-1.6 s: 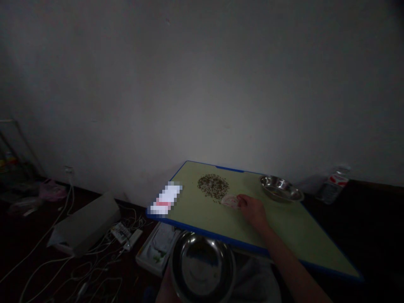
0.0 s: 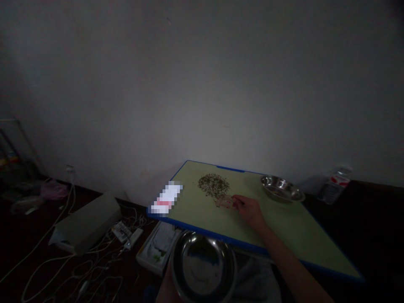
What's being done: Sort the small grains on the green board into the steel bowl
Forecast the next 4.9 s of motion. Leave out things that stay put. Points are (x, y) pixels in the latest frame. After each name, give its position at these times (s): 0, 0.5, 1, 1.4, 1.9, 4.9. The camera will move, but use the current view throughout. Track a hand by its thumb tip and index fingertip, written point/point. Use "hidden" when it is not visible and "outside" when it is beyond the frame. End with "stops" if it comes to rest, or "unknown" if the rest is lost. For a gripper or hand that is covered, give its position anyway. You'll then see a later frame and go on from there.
left hand: (176, 254)/(193, 247) (178, 252)/(200, 247) (177, 251)/(201, 248) (177, 255)/(192, 245) (178, 258)/(197, 250) (179, 273)/(187, 247)

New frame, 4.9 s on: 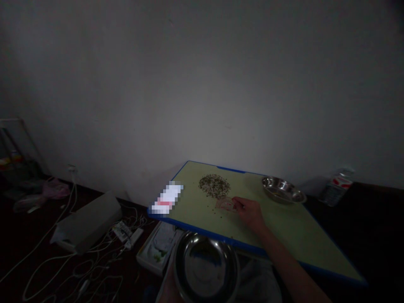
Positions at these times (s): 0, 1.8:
left hand: (180, 273)/(187, 248) (179, 258)/(194, 244)

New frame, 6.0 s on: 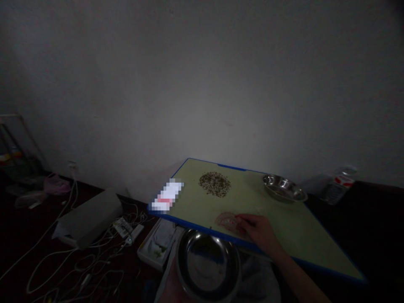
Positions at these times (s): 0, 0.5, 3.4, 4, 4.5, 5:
clear pinkish plastic protractor: (228, 221) (223, 220) (218, 193) (217, 193) (216, 194) (212, 196)
left hand: (182, 249)/(211, 246) (176, 246)/(195, 238) (178, 253)/(191, 242) (176, 248)/(196, 248) (180, 246)/(194, 245) (177, 250)/(192, 256)
right hand: (237, 218)/(236, 231) (233, 216)/(228, 223) (226, 196)/(223, 197) (224, 196)/(220, 196) (224, 197)/(220, 197) (223, 199)/(216, 199)

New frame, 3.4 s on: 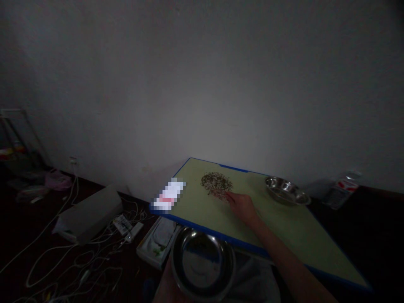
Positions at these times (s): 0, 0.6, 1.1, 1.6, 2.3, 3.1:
clear pinkish plastic protractor: (220, 194) (218, 194) (218, 195) (214, 196) (207, 195) (222, 211)
left hand: (179, 252)/(192, 242) (177, 247)/(197, 248) (181, 246)/(195, 245) (178, 250)/(193, 256) (185, 246)/(191, 253) (176, 250)/(192, 249)
right hand: (228, 197)/(224, 197) (226, 196)/(222, 196) (226, 197)/(221, 198) (225, 199)/(218, 200) (218, 197)/(212, 198) (239, 209)/(225, 209)

